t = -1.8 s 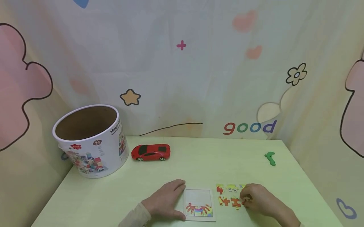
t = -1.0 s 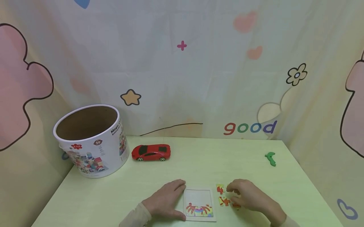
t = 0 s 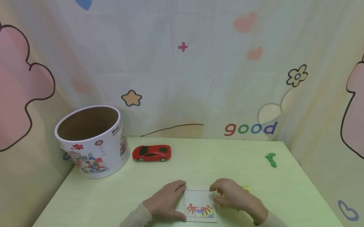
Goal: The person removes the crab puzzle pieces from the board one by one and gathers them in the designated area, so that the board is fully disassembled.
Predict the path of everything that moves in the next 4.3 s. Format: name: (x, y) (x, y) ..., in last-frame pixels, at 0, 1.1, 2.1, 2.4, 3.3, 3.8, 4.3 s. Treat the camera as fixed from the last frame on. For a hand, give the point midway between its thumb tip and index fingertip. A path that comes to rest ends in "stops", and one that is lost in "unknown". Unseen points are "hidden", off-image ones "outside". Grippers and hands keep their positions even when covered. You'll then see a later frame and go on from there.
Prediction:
right hand: (211, 190) (196, 195) (194, 203) (193, 203) (192, 204) stops

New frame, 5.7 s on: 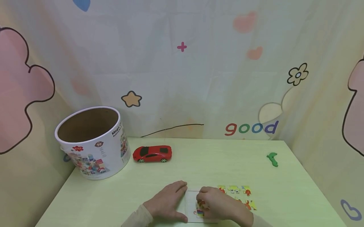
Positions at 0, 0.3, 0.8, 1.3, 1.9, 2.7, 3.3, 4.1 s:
puzzle corner piece with red crab legs: (201, 205) (205, 203) (209, 205) (213, 206) (217, 208) (223, 212) (227, 214) (230, 216)
right hand: (202, 201) (204, 201) (207, 202) (211, 204) (213, 207) (218, 208) (223, 210) (227, 214)

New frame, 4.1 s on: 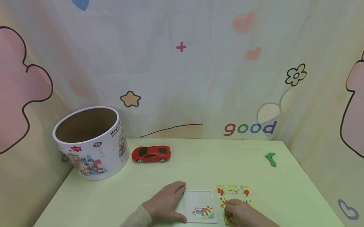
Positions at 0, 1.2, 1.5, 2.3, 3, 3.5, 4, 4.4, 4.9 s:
right hand: (225, 214) (223, 218) (222, 218) (217, 209) (209, 206) (205, 205) (201, 205) stops

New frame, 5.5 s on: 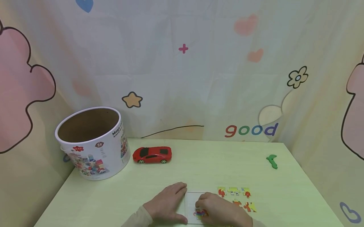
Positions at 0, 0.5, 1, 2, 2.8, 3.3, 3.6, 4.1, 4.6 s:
puzzle edge piece with blue and purple pattern: (200, 214) (200, 214) (199, 213) (200, 213) (202, 212) (204, 209) (206, 207) (210, 205) (214, 203)
right hand: (197, 209) (196, 210) (195, 211) (196, 209) (197, 209) (199, 207) (201, 206) (206, 203) (209, 201)

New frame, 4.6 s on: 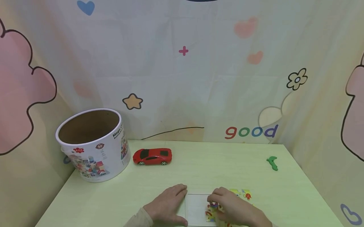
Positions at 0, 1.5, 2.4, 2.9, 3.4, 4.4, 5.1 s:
puzzle edge piece with blue and purple pattern: (214, 205) (229, 207) (241, 212) (248, 217) (247, 222) (244, 225) (242, 224)
right hand: (209, 203) (224, 205) (234, 209) (240, 214) (239, 219) (235, 223) (234, 217)

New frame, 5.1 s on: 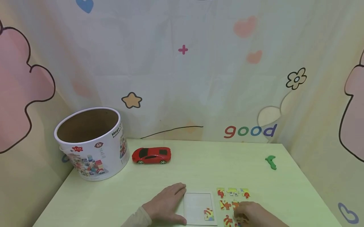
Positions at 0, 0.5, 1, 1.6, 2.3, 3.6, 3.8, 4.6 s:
right hand: (232, 215) (226, 212) (222, 210) (215, 208) (208, 207) (204, 212) stops

